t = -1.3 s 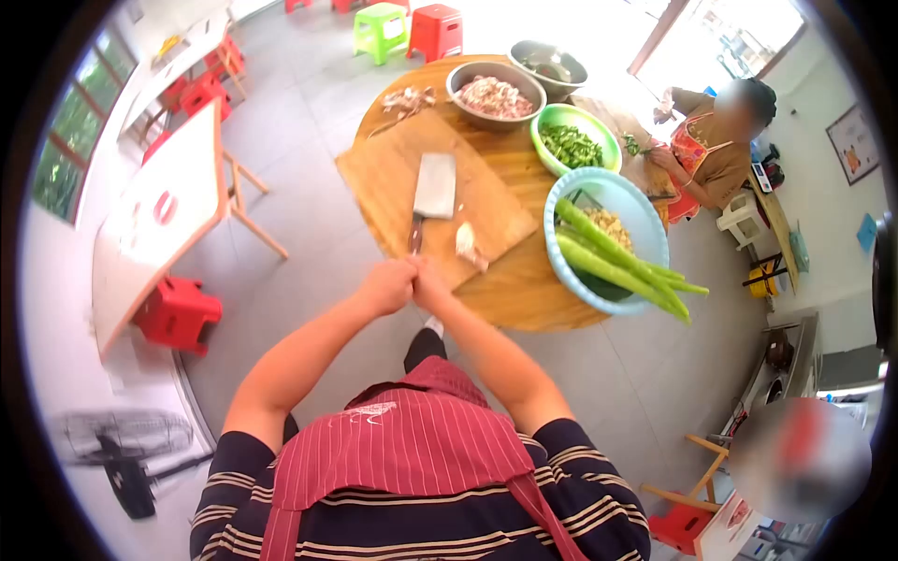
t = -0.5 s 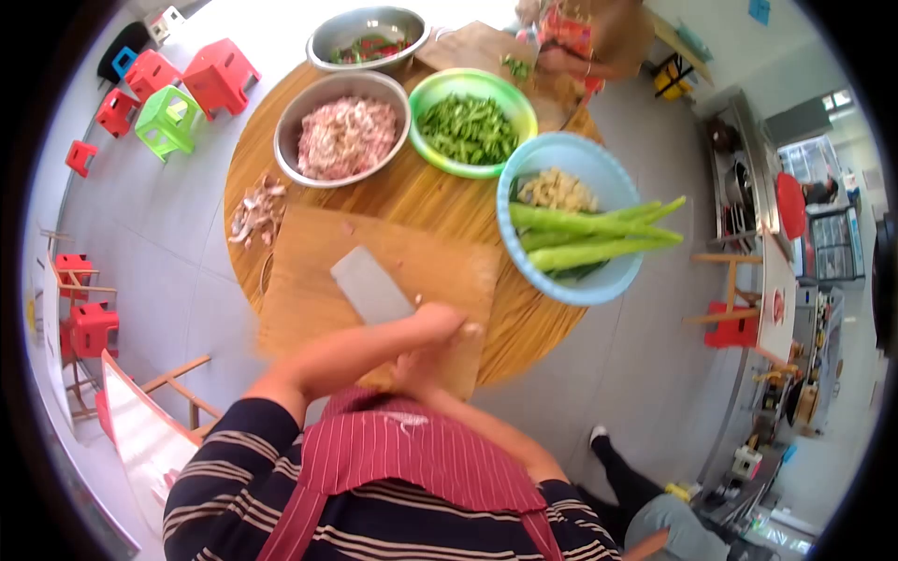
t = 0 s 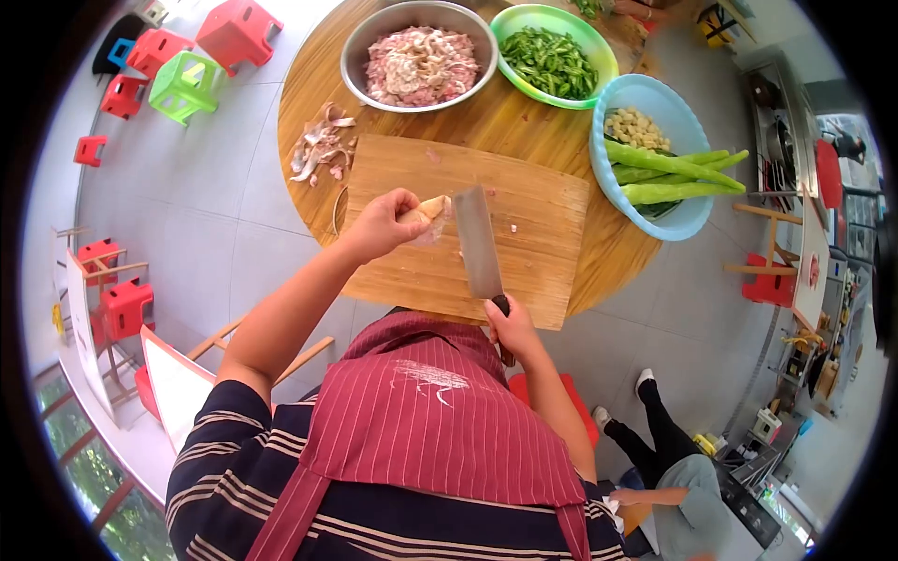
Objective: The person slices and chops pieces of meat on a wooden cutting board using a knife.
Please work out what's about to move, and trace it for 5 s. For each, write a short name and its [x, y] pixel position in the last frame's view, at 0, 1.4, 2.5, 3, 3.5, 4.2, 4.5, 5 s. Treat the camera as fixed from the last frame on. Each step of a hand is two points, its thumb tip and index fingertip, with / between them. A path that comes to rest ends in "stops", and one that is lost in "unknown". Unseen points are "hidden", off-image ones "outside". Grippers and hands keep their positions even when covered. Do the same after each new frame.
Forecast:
cleaver with dark wooden handle: [481, 257] [507, 274] [463, 263] [455, 269] [468, 236] [442, 211] [449, 249] [422, 224]
chunk of fatty pork: [428, 215] [438, 239] [435, 241] [423, 238] [433, 243] [429, 238] stops
left hand: [426, 229]/[418, 214] [442, 251]/[443, 244] [438, 254]/[443, 243] [439, 258]/[448, 238] [438, 254]/[441, 245] stops
right hand: [484, 304]/[487, 301] [511, 321]/[520, 314] [481, 314]/[490, 300] [480, 313]/[488, 309] [478, 270]/[483, 271] [453, 250]/[458, 253] [474, 297]/[481, 294] [448, 263]/[455, 263]

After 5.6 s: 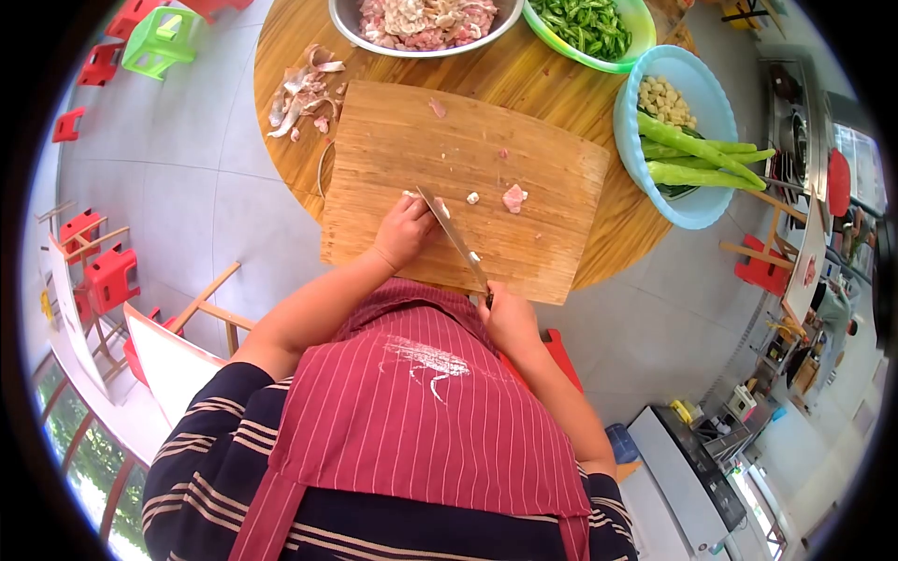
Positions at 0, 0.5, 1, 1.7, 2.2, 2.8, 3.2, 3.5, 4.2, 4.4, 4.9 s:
cleaver with dark wooden handle: [456, 243] [458, 164] [449, 235] [419, 190] [513, 178] [523, 200] stops
left hand: [436, 224]/[443, 206] [433, 222]/[439, 210] [435, 225]/[442, 206] [436, 222]/[440, 206] [611, 67]/[632, 6] [657, 43]/[626, 21] [590, 113]/[594, 123] [662, 278]/[682, 279] [732, 230]/[740, 195] [622, 151]/[644, 146] [610, 174]/[615, 173]
right hand: [481, 300]/[490, 294] [465, 212]/[471, 216] [474, 290]/[484, 289] [450, 240]/[455, 235] [526, 222]/[540, 221] [574, 218]/[600, 203] [727, 269]/[729, 217] [722, 324]/[761, 344] [747, 484]/[790, 388] [779, 464]/[787, 465] [755, 479]/[751, 479]

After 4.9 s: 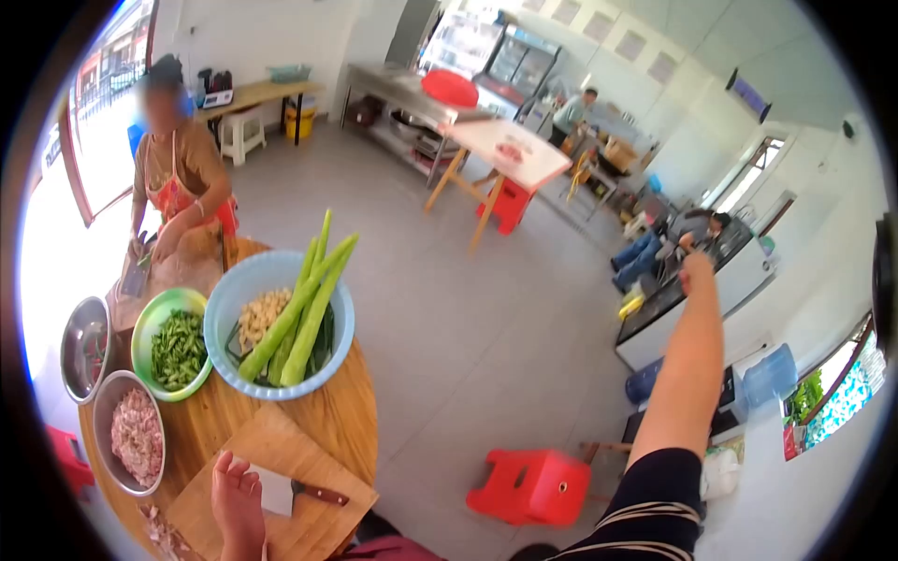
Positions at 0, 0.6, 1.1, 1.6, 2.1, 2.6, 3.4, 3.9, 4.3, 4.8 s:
chunk of fatty pork: hidden hidden [264, 546] [270, 539] [271, 541] [274, 539] [274, 540] [274, 541] [270, 537] [246, 521]
left hand: [214, 460]/[226, 446] [234, 520]/[236, 509] [240, 552]/[241, 544] [259, 554]/[259, 548] [256, 560]/[258, 559] [264, 555]/[261, 549] [266, 554]/[261, 543] [274, 558]/[262, 544] [264, 557]/[254, 541] [237, 533]/[227, 522]
right hand: [684, 252]/[684, 257] [420, 471]/[407, 442] [552, 305]/[549, 301] [324, 501]/[317, 477] [325, 499]/[320, 480] [319, 490]/[311, 468] unknown

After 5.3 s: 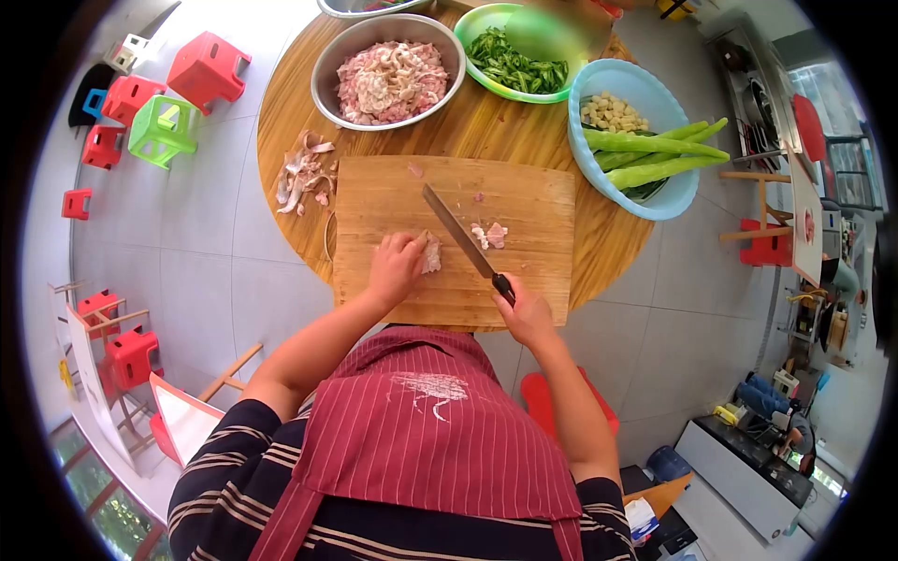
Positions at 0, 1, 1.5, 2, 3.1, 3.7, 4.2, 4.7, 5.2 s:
cleaver with dark wooden handle: [466, 243] [455, 259] [435, 207] [452, 257] [430, 244] [468, 244] [476, 241] [450, 255] [438, 246]
left hand: [418, 255]/[417, 237] [429, 251]/[428, 233] [428, 246]/[427, 232] [428, 247]/[428, 233] [427, 252]/[427, 237] [427, 250]/[426, 236] [432, 249]/[423, 253] [429, 255]/[433, 241] [430, 252]/[436, 233]
right hand: [495, 297]/[504, 277] [493, 308]/[499, 291] [451, 245]/[457, 233] [491, 302]/[496, 288] [468, 285]/[473, 273] [475, 275]/[482, 260] [491, 288]/[497, 290] [486, 299]/[494, 286] [473, 289]/[480, 276]

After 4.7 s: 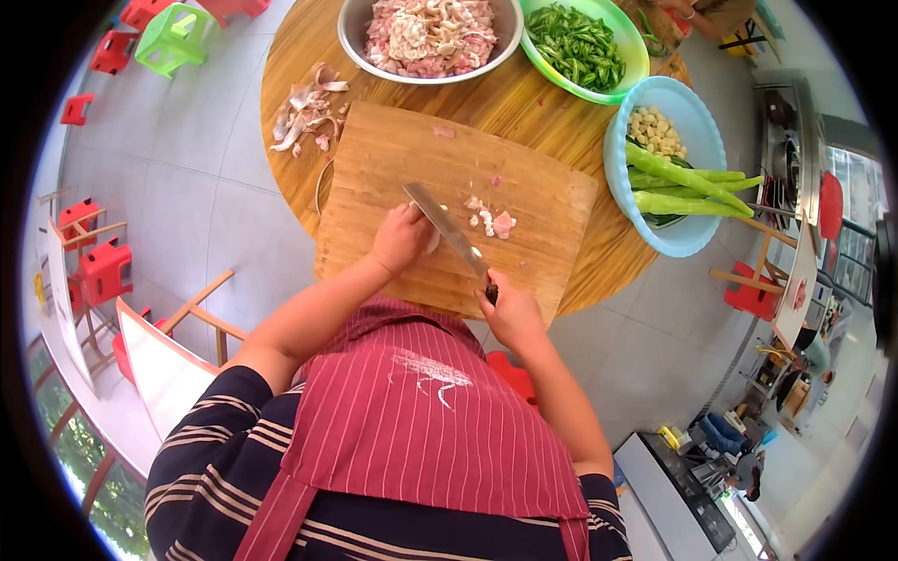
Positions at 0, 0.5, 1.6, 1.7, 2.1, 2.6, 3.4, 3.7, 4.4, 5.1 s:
cleaver with dark wooden handle: [452, 238] [441, 225] [420, 204] [430, 216] [419, 181] [436, 232] [402, 185] [443, 238] [519, 190] [502, 248]
left hand: [427, 230]/[436, 216] [430, 227]/[441, 209] [428, 230]/[435, 214] [428, 227]/[435, 212] [431, 223]/[435, 213] [428, 230]/[431, 215] [429, 227]/[431, 214] [430, 228]/[432, 220] [454, 210]/[457, 206] [442, 206]/[444, 206]
right hand: [479, 293]/[490, 280] [468, 279]/[477, 265] [451, 261]/[459, 248] [458, 273]/[465, 260] [441, 231]/[449, 218] [461, 292]/[471, 281] [435, 239]/[437, 228] [469, 302]/[470, 284] [504, 256]/[507, 262] [499, 304]/[506, 299]

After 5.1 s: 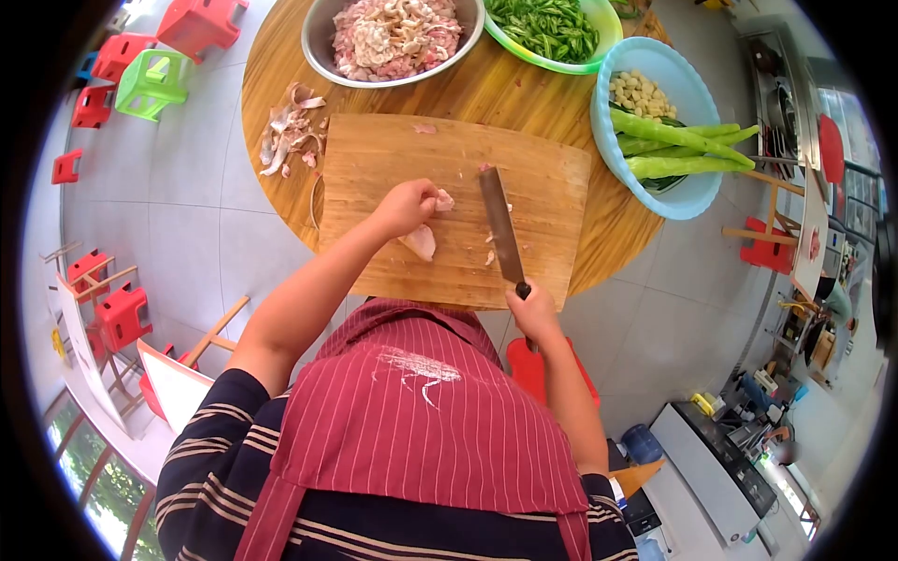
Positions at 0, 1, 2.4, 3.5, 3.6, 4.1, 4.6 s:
cleaver with dark wooden handle: [502, 236] [426, 189] [449, 219] [432, 194] [413, 172] [450, 172] [431, 205]
left hand: [435, 202]/[437, 202] [441, 219]/[446, 203] [447, 207]/[438, 202] [432, 206]/[447, 192] [434, 205]/[442, 192] [430, 216]/[435, 210] [422, 218]/[437, 205]
right hand: [507, 292]/[514, 285] [460, 242]/[463, 229] [469, 280]/[476, 269] [457, 250]/[462, 237] [446, 231]/[449, 219] [476, 225]/[479, 209] [476, 254]/[472, 241]

